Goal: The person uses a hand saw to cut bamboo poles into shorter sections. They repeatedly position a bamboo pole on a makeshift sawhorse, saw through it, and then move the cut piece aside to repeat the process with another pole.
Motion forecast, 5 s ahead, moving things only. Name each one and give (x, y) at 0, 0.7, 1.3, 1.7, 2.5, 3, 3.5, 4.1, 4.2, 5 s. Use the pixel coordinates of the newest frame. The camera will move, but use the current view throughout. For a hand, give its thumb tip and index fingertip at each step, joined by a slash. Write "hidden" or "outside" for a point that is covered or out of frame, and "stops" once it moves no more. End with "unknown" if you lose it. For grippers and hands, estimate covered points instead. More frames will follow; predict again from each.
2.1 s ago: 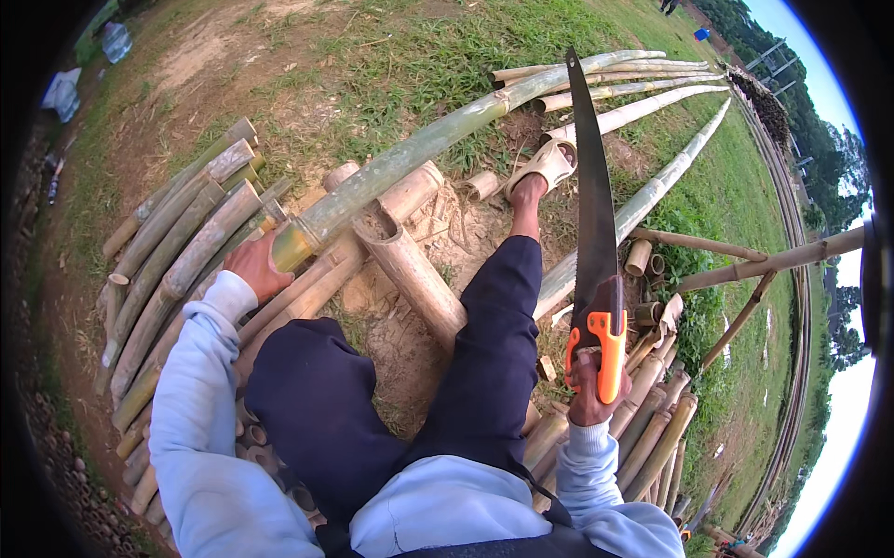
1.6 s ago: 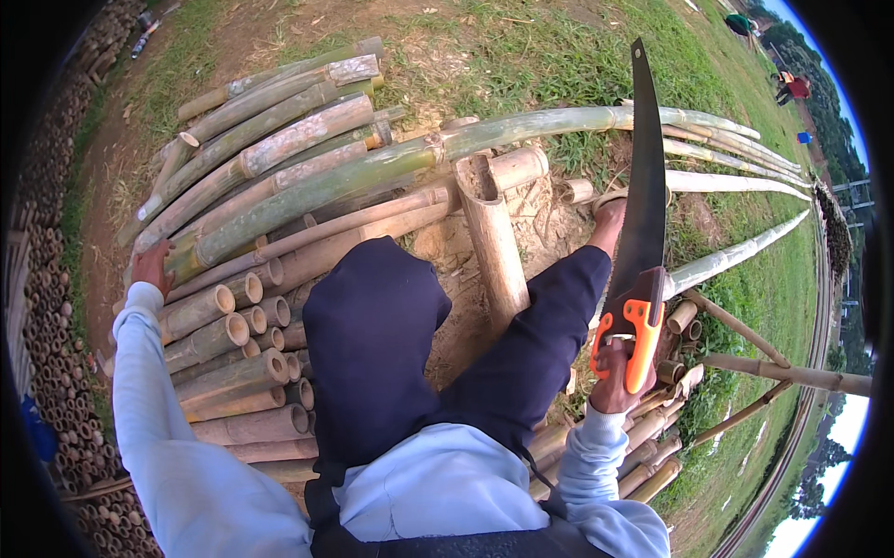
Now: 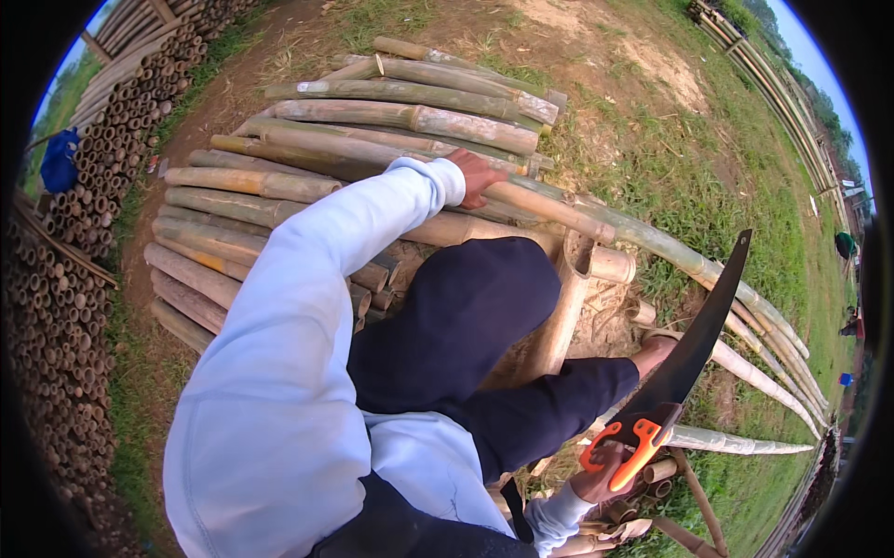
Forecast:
hand saw with orange handle: (677, 377) (671, 358) (620, 311) (626, 324) (584, 250) (570, 250) (579, 203) (574, 238) (557, 290) (584, 211)
thin tan bamboo measuring stick: (433, 165) (441, 159) (435, 156) (436, 159) (411, 152) (412, 152) (410, 152) (413, 157) (408, 157) (417, 158)
left hand: (479, 201)/(501, 177) (518, 199)/(519, 172) (513, 199)/(516, 157) (505, 200)/(508, 174) (468, 191)/(484, 159) (465, 190)/(475, 163) stops
right hand: (620, 448)/(605, 456) (620, 432)/(611, 433) (586, 387)/(590, 382) (589, 397)/(589, 398) (560, 331)/(564, 320) (542, 324)/(543, 327) (554, 280)/(553, 290) (544, 313)/(544, 319) (529, 364)/(529, 366) (554, 293)/(554, 304)

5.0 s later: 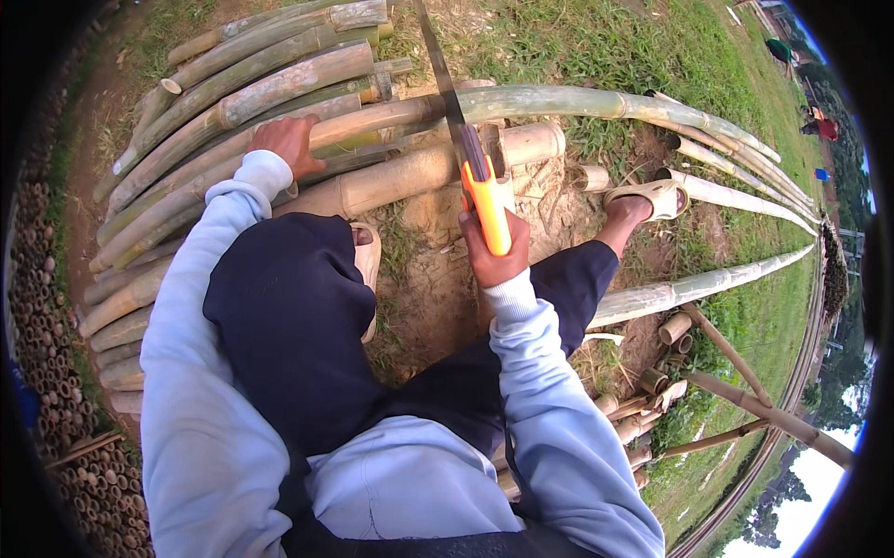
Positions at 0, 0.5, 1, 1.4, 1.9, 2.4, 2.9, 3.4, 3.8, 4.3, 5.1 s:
hand saw with orange handle: (454, 114) (444, 96) (444, 99) (470, 221) (462, 196) (458, 163) (451, 159) (470, 232) (464, 199) (454, 157) (468, 200)
thin tan bamboo measuring stick: (251, 155) (288, 196) stops
left hand: (312, 162)/(305, 127) (341, 175)/(309, 117) (340, 142)/(308, 119) (330, 128)/(306, 128) (328, 127)/(303, 128) (329, 127)/(303, 131) (312, 123)/(292, 126) (322, 122)/(297, 127) (325, 123)/(301, 123) (327, 119)/(301, 122) (327, 111)/(300, 116)
right hand: (463, 234)/(470, 245) (453, 205)/(458, 212) (454, 210)/(457, 209) (483, 346)/(485, 324) (472, 317)/(474, 305) (466, 273)/(469, 279) (462, 269)/(467, 266) (478, 350)/(479, 338) (470, 312)/(473, 311) (465, 277)/(469, 281) (478, 312)/(480, 308)

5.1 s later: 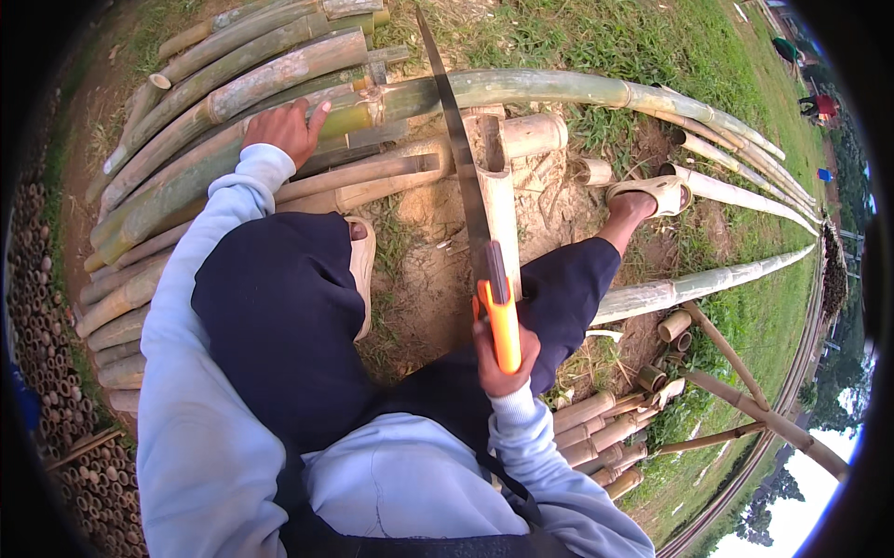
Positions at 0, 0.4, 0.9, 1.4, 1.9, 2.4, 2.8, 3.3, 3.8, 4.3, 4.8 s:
hand saw with orange handle: (472, 198) (455, 97) (457, 101) (466, 141) (469, 147) (470, 188) (474, 255) (475, 239) (471, 213) (471, 206) (469, 179)
right hand: (479, 315)/(481, 310) (452, 205)/(458, 218) (465, 230)/(469, 241) (479, 271)/(481, 273) (480, 276)/(482, 278) (483, 306)/(487, 302) (484, 366)/(487, 357) (492, 356)/(494, 357) (483, 331)/(487, 324) (486, 321)/(489, 326) (477, 297)/(481, 291)

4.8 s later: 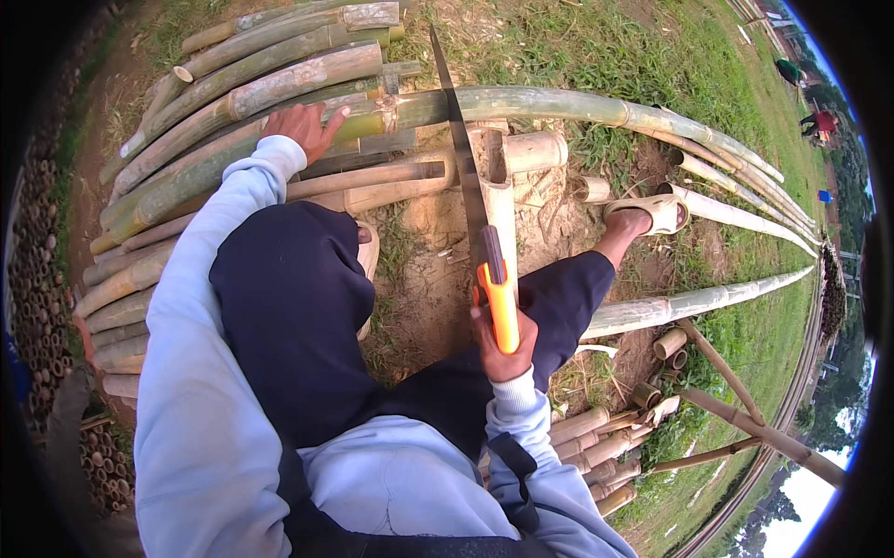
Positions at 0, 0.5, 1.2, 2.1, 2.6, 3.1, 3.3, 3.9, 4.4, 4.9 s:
hand saw with orange handle: (471, 188) (464, 149) (472, 257) (452, 117) (455, 96) (457, 103) (458, 174) (459, 198) (455, 145) (453, 111)
right hand: (474, 301)/(477, 296) (467, 262)/(474, 272) (483, 362)/(485, 345) (460, 230)/(464, 239) (458, 200)/(464, 212) (463, 217)/(467, 229) (464, 284)/(470, 283) (467, 302)/(471, 297) (461, 253)/(462, 248) (461, 219)/(462, 221)

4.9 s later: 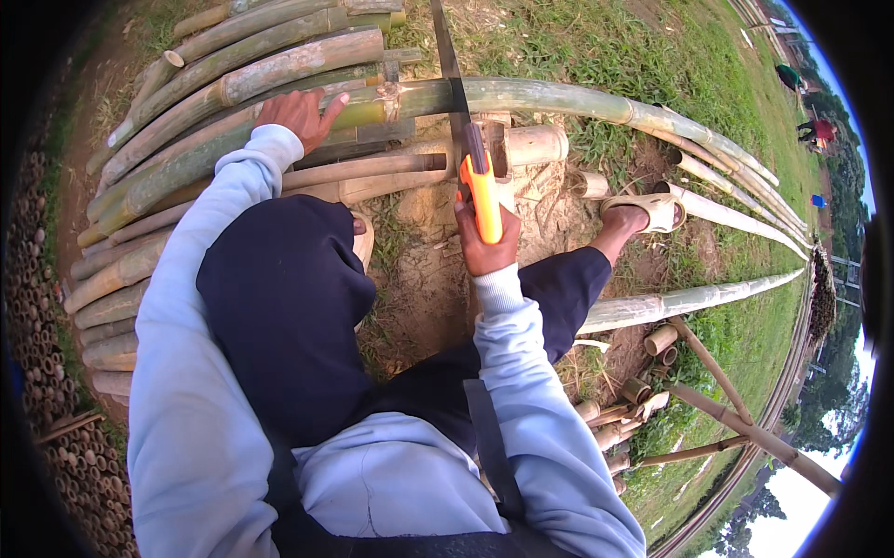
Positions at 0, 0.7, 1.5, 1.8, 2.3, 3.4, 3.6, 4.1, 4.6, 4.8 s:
hand saw with orange handle: (458, 105) (471, 174) (470, 131) (470, 189) (453, 96) (458, 96) (468, 228) (457, 152) (522, 188) (536, 197)
long green bamboo pole: (590, 105) (565, 97) (596, 110) (591, 104) (599, 105) (605, 109) (594, 101) (594, 99) (635, 113) (635, 113)
short green bamboo section: hidden hidden hidden hidden hidden hidden hidden hidden (212, 142) (192, 135)
left hand: (349, 98)/(318, 102) (350, 99)/(318, 117) (353, 105)/(325, 106) (340, 97)/(311, 101) (341, 97)/(312, 101) (342, 96)/(315, 97) (336, 96)/(307, 102) (333, 105)/(305, 111) (291, 95)/(266, 110) (236, 92)/(222, 102)
right hand: (462, 216)/(464, 217) (480, 281)/(481, 280) (475, 248)/(477, 246) (469, 302)/(471, 298) (457, 210)/(460, 217) (459, 212)/(463, 227) (465, 328)/(466, 327) (463, 259)/(466, 258) (523, 327)/(511, 327) (532, 328)/(519, 333)

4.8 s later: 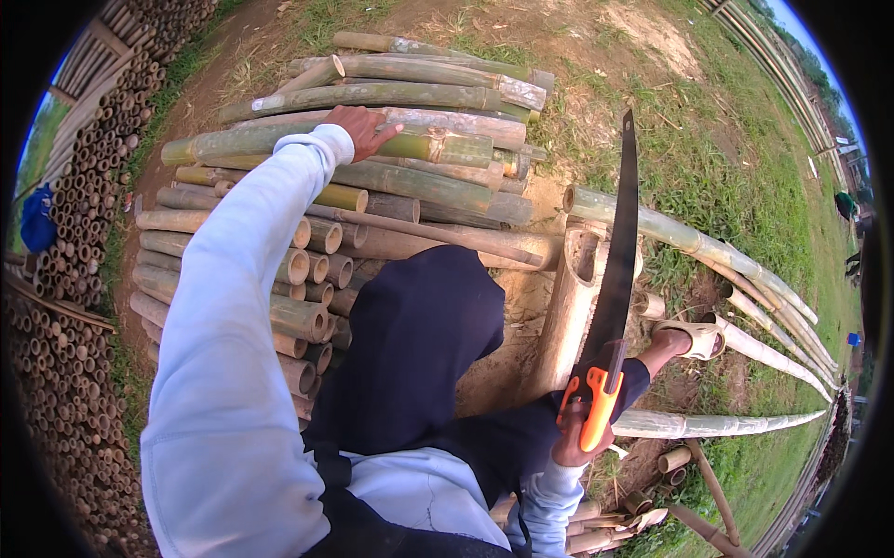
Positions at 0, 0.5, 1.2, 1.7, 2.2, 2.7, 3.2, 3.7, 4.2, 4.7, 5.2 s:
hand saw with orange handle: (613, 300) (616, 312) (671, 440) (711, 529) (712, 473) (729, 339) (723, 308) (711, 299) (712, 312) stops
long green bamboo pole: (701, 244) (701, 244) (701, 244) (701, 244) (701, 244) (701, 244) (701, 244) (701, 244) (718, 250) stops
short green bamboo section: (328, 141) (324, 128) (323, 130) (341, 127) stops
left hand: (399, 126)/(377, 127) (381, 136)/(376, 116) (404, 172)/(408, 137) (474, 275)/(492, 252) (348, 167)/(369, 167) (492, 254)/(494, 227) (521, 245)/(522, 225) (501, 206)/(512, 196) (592, 219)/(597, 178) (587, 227)/(595, 189) (587, 228)/(599, 195)
right hand: (583, 403)/(570, 407) (582, 415)/(574, 415) (581, 526)/(573, 524) outside (597, 510)/(606, 503) (658, 345)/(668, 350) (679, 306)/(688, 308) (661, 310)/(660, 321) stops

